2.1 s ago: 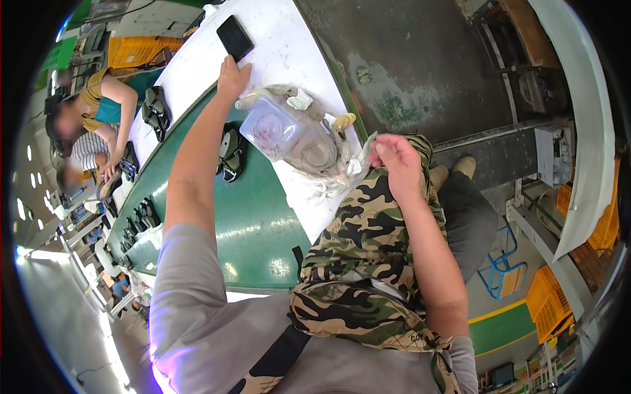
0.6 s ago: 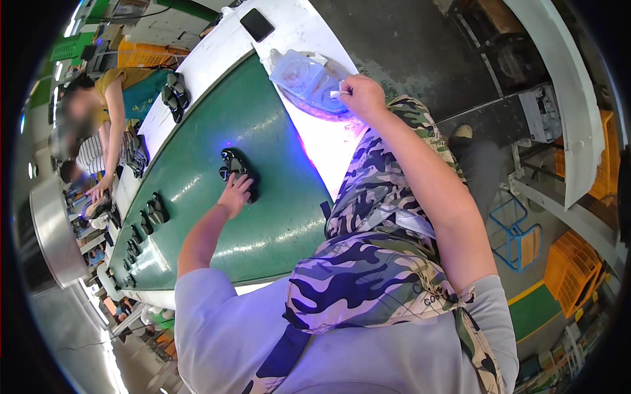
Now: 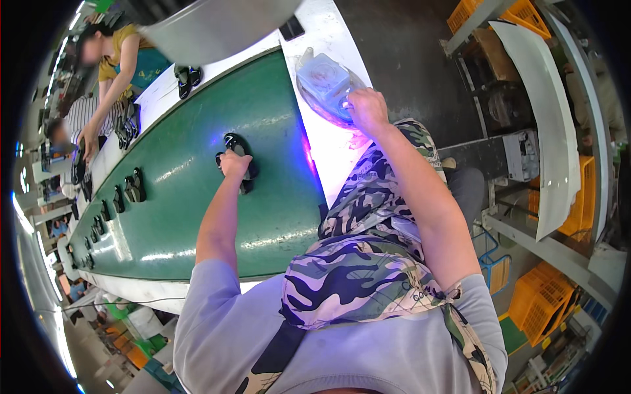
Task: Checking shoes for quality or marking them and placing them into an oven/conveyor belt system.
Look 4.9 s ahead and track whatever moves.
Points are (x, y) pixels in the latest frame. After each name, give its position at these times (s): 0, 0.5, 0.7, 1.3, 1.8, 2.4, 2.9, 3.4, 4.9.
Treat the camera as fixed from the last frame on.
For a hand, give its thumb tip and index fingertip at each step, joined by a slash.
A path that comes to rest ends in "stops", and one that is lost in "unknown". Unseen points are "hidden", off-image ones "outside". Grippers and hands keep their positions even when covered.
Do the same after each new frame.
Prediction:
yellow-handled clamp with white pad: (347, 104) (368, 100) (369, 106) (345, 93) (331, 93) (350, 124) (371, 117) (368, 108) (384, 152)
glossy black shoe: (242, 160) (269, 175) (267, 177) (301, 169) (308, 208) (327, 179) (340, 169) (339, 197) (348, 155)
left hand: (251, 158)/(232, 154) (275, 190)/(260, 177) (275, 184)/(261, 180) (296, 145)/(292, 125) (303, 151)/(300, 133) (304, 141)/(307, 117) (320, 170)/(326, 132) (327, 193)/(332, 162) (295, 116)/(321, 116)
right hand: (351, 106)/(354, 106) (366, 101)/(371, 101) (371, 104)/(377, 108) (350, 96)/(359, 90) (335, 95)/(345, 88) (351, 124)/(360, 113) (373, 121)/(383, 112) (369, 111)/(380, 106) (388, 161)/(405, 158)

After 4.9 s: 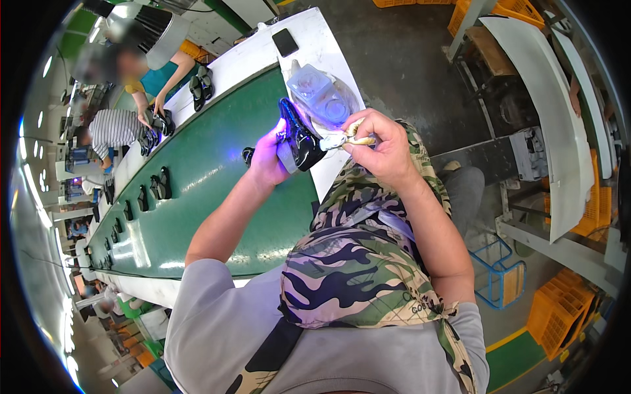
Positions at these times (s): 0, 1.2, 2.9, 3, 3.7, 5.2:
yellow-handled clamp with white pad: (344, 138) (455, 139) (455, 131) (454, 130) (457, 133) (395, 116)
glossy black shoe: (299, 136) (436, 77) hidden hidden hidden hidden
glossy black shoe: (248, 156) (248, 156) (248, 156) (248, 156) (285, 160) (352, 146)
left hand: (281, 118)/(305, 118) (425, 54)/(436, 58) (443, 63)/(448, 37) (397, 77)/(397, 51) (288, 163)/(280, 167) (365, 136)/(365, 110)
right hand: (349, 146)/(363, 141) (455, 139)/(457, 141) (462, 134)/(461, 134) (462, 133)/(460, 133) (465, 132)/(463, 132) (396, 115)/(405, 112)

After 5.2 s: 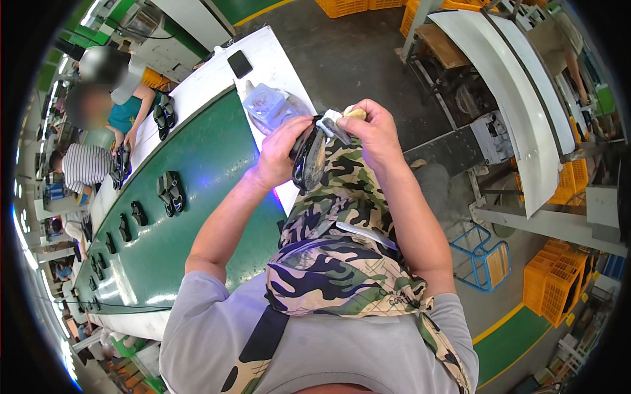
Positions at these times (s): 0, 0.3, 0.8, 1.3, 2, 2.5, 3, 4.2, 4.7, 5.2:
yellow-handled clamp with white pad: (339, 121) (350, 121) (332, 99) (303, 110) (299, 144) (306, 146) (312, 139) (412, 142) (415, 138) (424, 143)
glossy black shoe: (310, 158) (317, 147) (305, 155) (282, 166) (272, 148) (271, 151) (275, 155) hidden hidden hidden
left hand: (314, 145)/(310, 121) (319, 153)/(319, 126) (301, 184)/(304, 153) (283, 188)/(296, 161) (268, 150)/(280, 140) (259, 139)/(279, 137) (254, 144)/(279, 140) unknown
right hand: (340, 120)/(349, 116) (350, 121)/(359, 117) (333, 98)/(342, 94) (304, 109)/(315, 105) (303, 146)/(312, 139) (312, 150)/(324, 143) (318, 144)/(329, 139) (415, 141)/(418, 144) (418, 139)/(421, 140) (429, 143)/(428, 145)

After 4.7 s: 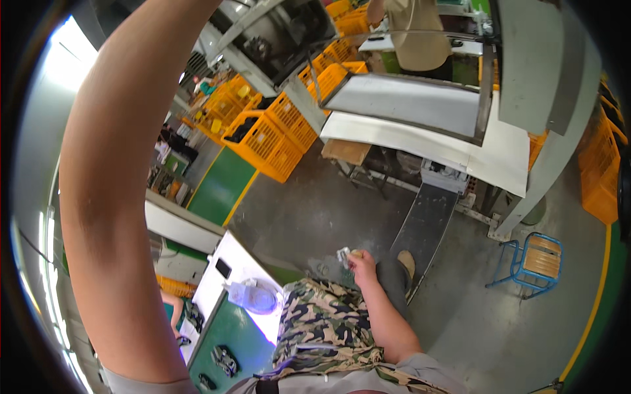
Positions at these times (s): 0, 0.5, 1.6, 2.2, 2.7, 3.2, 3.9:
yellow-handled clamp with white pad: (347, 256) (357, 254) (356, 255) (282, 283) (270, 295) (271, 297) (249, 294)
glossy black shoe: (229, 359) (229, 359) (229, 359) (236, 349) (249, 366) (257, 368) (202, 335)
right hand: (350, 255)/(354, 254) (360, 251)/(362, 252) (358, 249)/(357, 249) (282, 283)/(284, 280) (273, 295)/(272, 293) (273, 295)/(272, 293) (248, 292)/(251, 288)

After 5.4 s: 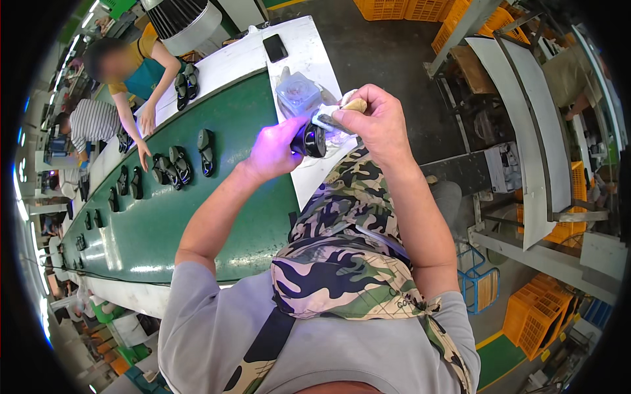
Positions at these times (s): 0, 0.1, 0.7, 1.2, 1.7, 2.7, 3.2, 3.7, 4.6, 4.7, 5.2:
yellow-handled clamp with white pad: (337, 114) (343, 110) (337, 110) (329, 129) (331, 145) (350, 141) (368, 128) (434, 148) (444, 150) (443, 151) (438, 151)
glossy black shoe: (310, 140) (314, 140) (304, 159) (302, 151) (299, 147) (301, 148) (312, 134) (416, 116) (559, 110) stops
left hand: (301, 146)/(308, 119) (302, 156)/(310, 130) (300, 183)/(310, 158) (296, 163)/(308, 149) (295, 149)/(304, 139) (285, 137)/(306, 137) (294, 124)/(324, 126) (412, 107)/(416, 101) (558, 119)/(552, 105) (557, 118)/(551, 99) (524, 135)/(536, 121)
right hand: (335, 113)/(345, 110) (340, 108)/(350, 105) (337, 109)/(348, 108) (330, 131)/(340, 127) (334, 147)/(342, 141) (352, 146)/(363, 144) (368, 133)/(379, 131) (436, 147)/(438, 149) (447, 151)/(448, 155) (446, 151)/(447, 154) (440, 151)/(441, 153)

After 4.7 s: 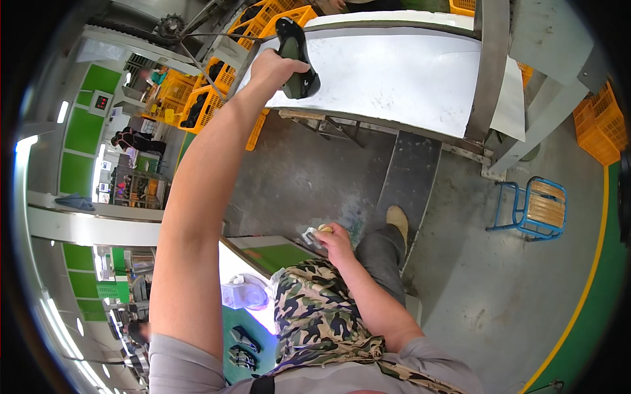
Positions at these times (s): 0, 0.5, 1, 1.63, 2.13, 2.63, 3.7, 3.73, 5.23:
yellow-handled clamp with white pad: (315, 234) (321, 232) (335, 229) (330, 243) (303, 251) (292, 256) (226, 297) (224, 297) (215, 318)
glossy black shoe: (246, 339) (246, 339) (246, 339) (251, 327) (261, 327) (272, 332) (221, 342) (220, 342) (227, 335)
left hand: (309, 65)/(292, 63) (295, 163)/(282, 135) (276, 341)/(266, 337) (257, 321)/(249, 326) (268, 334)/(262, 326) (276, 324)/(262, 331) (234, 327)/(218, 324) (232, 328)/(216, 326) (242, 332)/(228, 322)
right hand: (317, 232)/(323, 229) (321, 231)/(326, 228) (337, 224)/(336, 224) (330, 237)/(332, 238) (303, 245)/(304, 246) (291, 253)/(295, 250) (226, 297)/(227, 291) (223, 299)/(224, 293) (213, 319)/(214, 313)

